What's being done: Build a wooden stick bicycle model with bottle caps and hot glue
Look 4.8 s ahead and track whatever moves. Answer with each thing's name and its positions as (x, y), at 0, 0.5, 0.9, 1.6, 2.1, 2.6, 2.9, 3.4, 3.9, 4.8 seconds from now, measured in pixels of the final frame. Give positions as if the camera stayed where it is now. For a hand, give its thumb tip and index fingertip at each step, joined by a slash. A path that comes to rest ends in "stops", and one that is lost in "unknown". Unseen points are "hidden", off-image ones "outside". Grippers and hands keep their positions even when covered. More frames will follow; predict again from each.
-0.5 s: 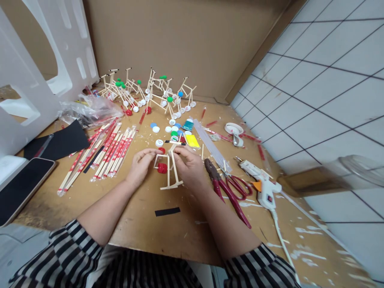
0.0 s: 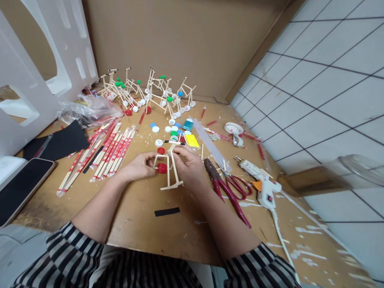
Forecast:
left hand: (157, 173)/(165, 162) (166, 175)/(166, 165) (164, 174)/(166, 170) (165, 177)/(168, 171) (168, 177)/(170, 170) (171, 176)/(170, 170) (168, 175)/(168, 171) (164, 175)/(166, 164) (159, 159)/(157, 156) (160, 159)/(159, 157)

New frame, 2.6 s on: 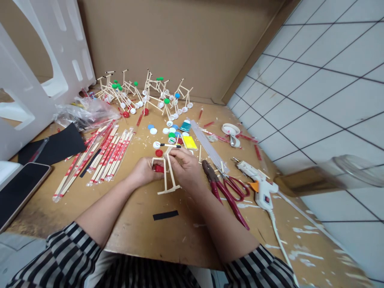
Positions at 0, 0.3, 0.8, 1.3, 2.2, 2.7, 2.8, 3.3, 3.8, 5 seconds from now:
left hand: (169, 179)/(168, 172) (166, 178)/(166, 173) (162, 178)/(164, 166) (156, 161)/(155, 159) (157, 161)/(156, 159) (160, 161)/(157, 159) stops

